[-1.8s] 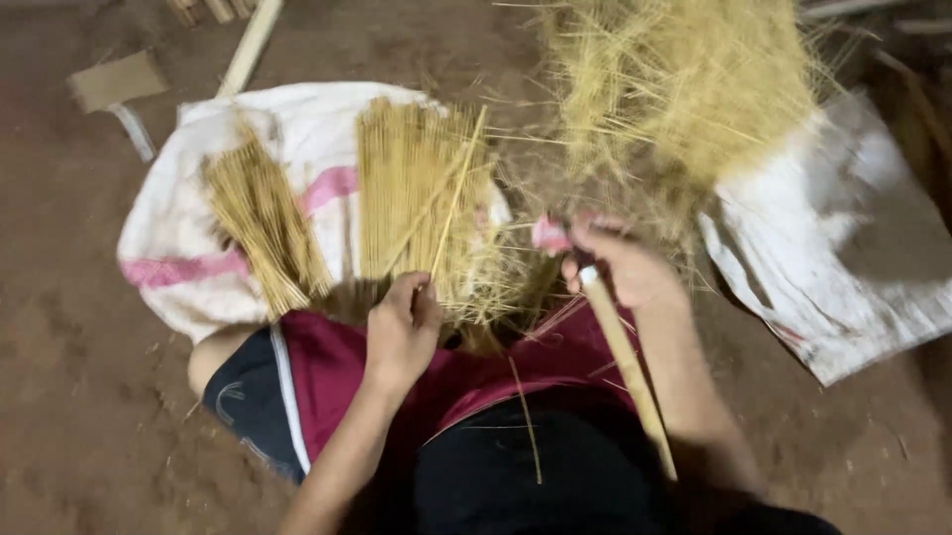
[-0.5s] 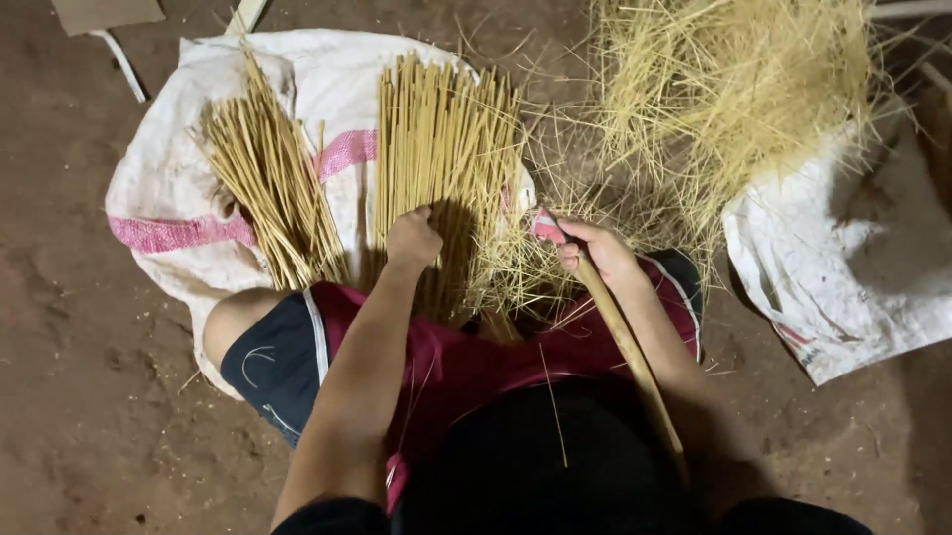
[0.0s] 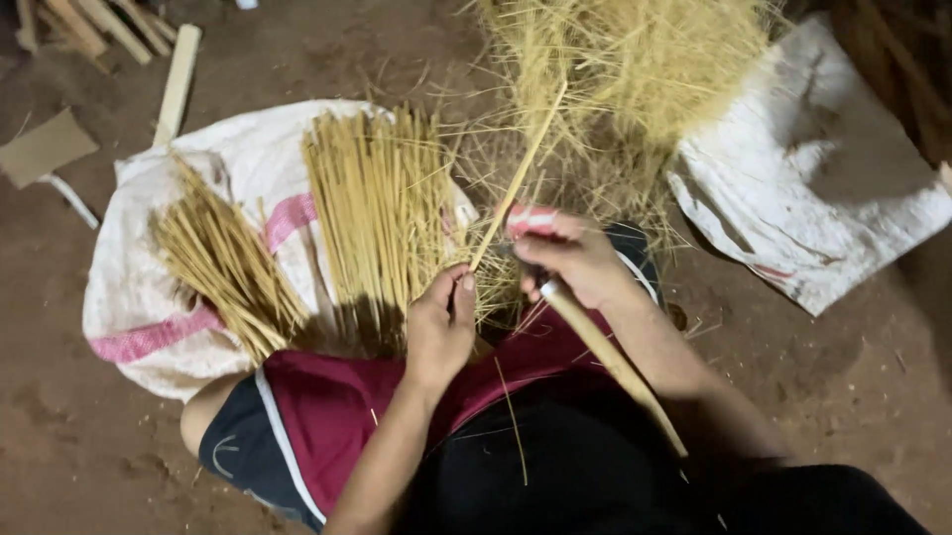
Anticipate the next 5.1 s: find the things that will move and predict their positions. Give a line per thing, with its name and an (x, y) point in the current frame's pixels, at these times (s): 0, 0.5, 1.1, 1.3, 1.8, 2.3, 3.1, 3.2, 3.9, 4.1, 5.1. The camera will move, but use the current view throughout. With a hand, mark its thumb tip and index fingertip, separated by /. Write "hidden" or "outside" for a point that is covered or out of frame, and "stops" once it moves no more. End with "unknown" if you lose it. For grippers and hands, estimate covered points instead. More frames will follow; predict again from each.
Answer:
knife with long wooden handle: (604, 351) (750, 291) (744, 308) (671, 386) (699, 344) (756, 300) (699, 343) (739, 306) (746, 304) (752, 295) (655, 367)
thin bamboo stick: (518, 178) (561, 236) (566, 247) (621, 227) (604, 239) (586, 260) (587, 255) (584, 257) (579, 253) (585, 272) (584, 222)
left hand: (467, 286)/(476, 272) (491, 336)/(501, 322) (500, 346)/(510, 330) (544, 328)/(553, 340) (534, 321)/(552, 336) (495, 354)/(510, 361) (506, 339)/(509, 332) (498, 345)/(505, 345) (502, 354)/(514, 365) (494, 358)/(505, 379) (514, 306)/(512, 299)
right hand: (521, 247)/(512, 216) (740, 126)/(717, 112) (720, 141)/(697, 123) (587, 310)/(555, 281) (641, 240)/(615, 221) (734, 141)/(709, 133) (628, 233)/(606, 217) (702, 153)/(676, 143) (699, 181)/(680, 152) (747, 119)/(736, 111) (584, 251)/(559, 223)

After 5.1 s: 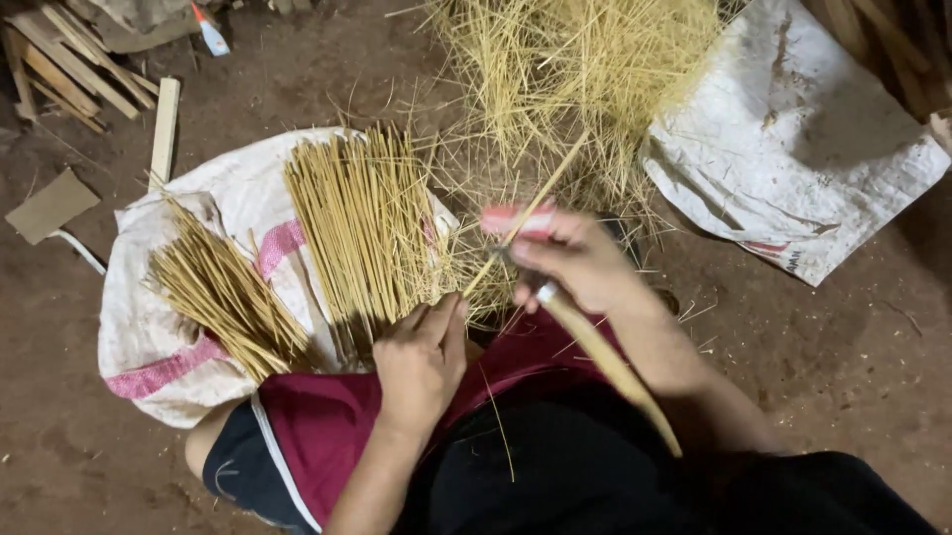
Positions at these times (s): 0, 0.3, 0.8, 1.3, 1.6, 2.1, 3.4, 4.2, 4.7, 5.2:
knife with long wooden handle: (598, 351) (648, 299) (647, 306) (670, 287) (631, 322) (605, 368) (641, 330) (654, 323) (640, 319) (653, 297)
thin bamboo stick: (522, 217) (521, 247) (528, 248) (524, 248) (529, 238) (541, 222) (273, 246) (535, 233) (545, 230) (545, 225)
left hand: (463, 305)/(463, 299) (447, 324)/(445, 319) (455, 336)/(460, 333) (459, 335)/(466, 350) (470, 329)/(469, 311) (476, 319)/(498, 331) (385, 283)/(375, 270) (481, 302)/(472, 285) (474, 330)/(484, 318) (475, 328)/(489, 325)
right hand: (518, 244)/(492, 220) (590, 176)/(569, 152) (589, 204)/(567, 179) (613, 147)/(588, 134) (557, 223)/(528, 198) (515, 299)/(486, 294) (571, 206)/(550, 191) (602, 200)/(580, 185) (566, 227)/(539, 214) (597, 184)/(567, 168)

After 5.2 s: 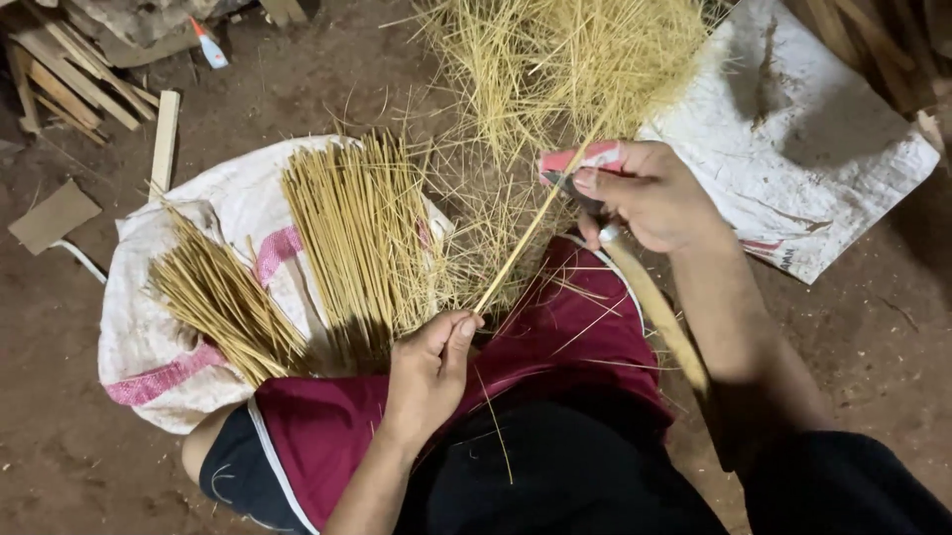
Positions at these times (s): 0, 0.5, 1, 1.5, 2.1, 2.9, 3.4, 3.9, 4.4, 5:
knife with long wooden handle: (643, 291) (624, 324) (599, 356) (608, 328) (653, 281) (661, 273) (586, 344) (574, 368) (596, 340) (550, 337)
thin bamboo stick: (535, 223) (536, 221) (535, 225) (523, 238) (492, 257) (488, 267) (373, 317) (519, 231) (503, 247) (360, 270)
left hand: (468, 325)/(483, 323) (471, 322)/(494, 332) (470, 310)/(486, 312) (459, 321)/(463, 312) (436, 337)/(443, 334) (433, 352)/(449, 364) (456, 300)/(472, 285) (461, 306)/(459, 299) (445, 322)/(444, 318) (386, 320)/(382, 316)
right hand: (585, 182)/(556, 166) (548, 225)/(520, 208) (515, 280)/(485, 274) (531, 241)/(506, 235) (602, 146)/(585, 135) (617, 118)/(599, 106) (506, 240)/(478, 233) (483, 293)/(459, 282) (518, 251)/(491, 243) (462, 250)/(462, 253)

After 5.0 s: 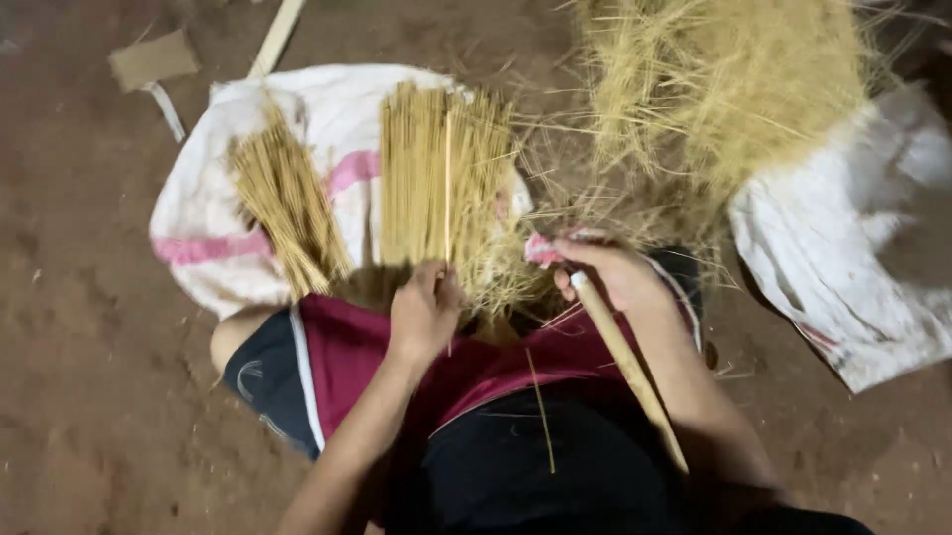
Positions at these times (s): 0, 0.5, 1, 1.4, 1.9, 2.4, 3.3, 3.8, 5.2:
knife with long wooden handle: (619, 354) (490, 311) (510, 294) (561, 315) (593, 342) (617, 359) (697, 343) (661, 402) (517, 349)
thin bamboo stick: hidden hidden hidden hidden hidden hidden (576, 258) (594, 238) hidden
left hand: (457, 280)/(452, 275) (295, 261)/(288, 262) (371, 229)/(369, 230) (422, 242)/(421, 231) (421, 223)/(417, 223) (452, 252)/(468, 269) (494, 332)/(506, 319) (520, 316)/(522, 301) (393, 335)/(392, 321)
right hand: (561, 238)/(556, 241) (375, 224)/(375, 222) (408, 209)/(407, 206) (490, 222)/(493, 221) (530, 239)/(524, 236) (556, 242)/(549, 215) (662, 210)/(649, 191) (602, 289)/(586, 276) (436, 285)/(429, 281)

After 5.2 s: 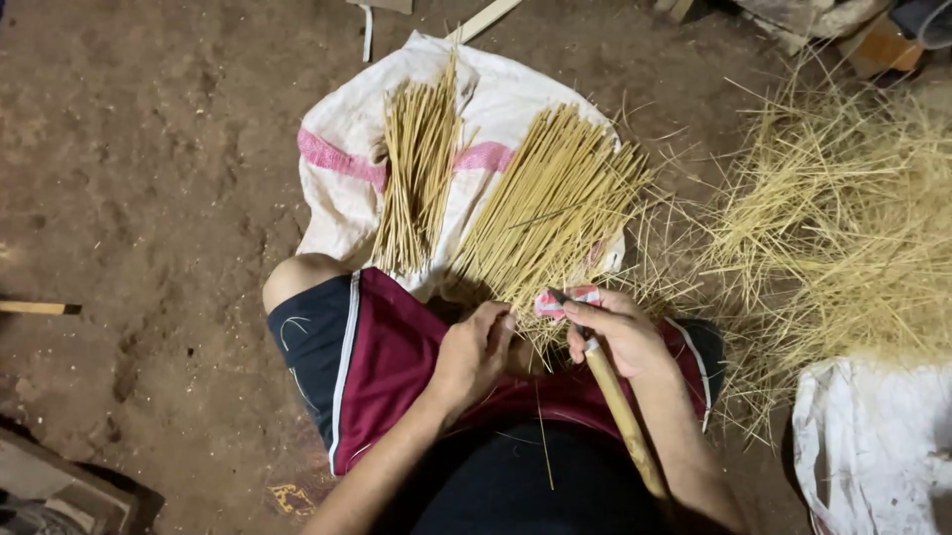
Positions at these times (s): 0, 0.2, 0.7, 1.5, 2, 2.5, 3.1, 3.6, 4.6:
knife with long wooden handle: (616, 404) (617, 394) (615, 368) (616, 360) (613, 361) (671, 335) (688, 404) (827, 472) outside
thin bamboo stick: hidden hidden hidden hidden (573, 175) (585, 231) (738, 233) (765, 324) (793, 320)
left hand: (512, 326)/(513, 313) (498, 297)/(499, 287) (500, 247)/(483, 227) (486, 235)/(489, 239) (508, 269)/(509, 264) (497, 318)/(504, 314) (605, 308)/(609, 312) (638, 348)/(639, 355) (671, 336)/(671, 351)
right hand: (572, 304)/(564, 297) (571, 295)/(564, 291) (571, 260)/(562, 259) (569, 253)/(563, 256) (553, 247)/(539, 233) (627, 212)/(607, 199) (647, 302)/(626, 280) (833, 335)/(841, 300) outside

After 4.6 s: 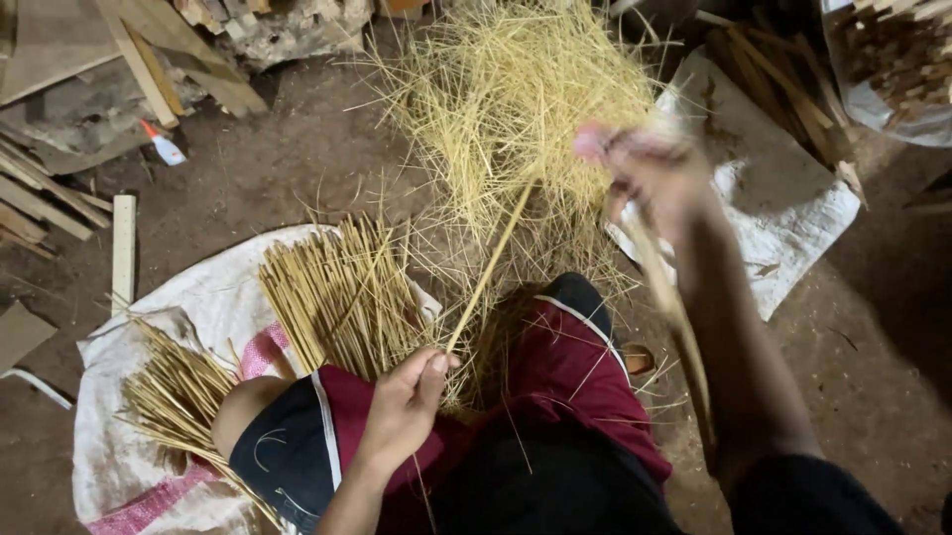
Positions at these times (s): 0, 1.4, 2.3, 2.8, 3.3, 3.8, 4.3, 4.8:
knife with long wooden handle: (669, 309) (645, 375) (577, 377) (548, 362) (521, 388) (533, 404) (583, 302) (575, 315)
thin bamboo stick: (489, 267) (574, 239) (316, 339) (429, 322) (412, 309) (431, 301) (400, 338) (430, 331)
left hand: (445, 363)/(461, 368) (503, 333)/(515, 340) (431, 282)/(429, 282) (385, 430)/(381, 426) (384, 436)/(375, 429) (396, 419)/(390, 409) (358, 464)/(355, 462) (368, 448)/(368, 444)
right hand: (613, 145)/(603, 147) (565, 290)/(538, 275) (491, 276)/(479, 279) (458, 265)/(460, 271) (417, 341)/(391, 338) (429, 363)/(398, 354) (493, 182)/(473, 171) (486, 217)/(461, 210)

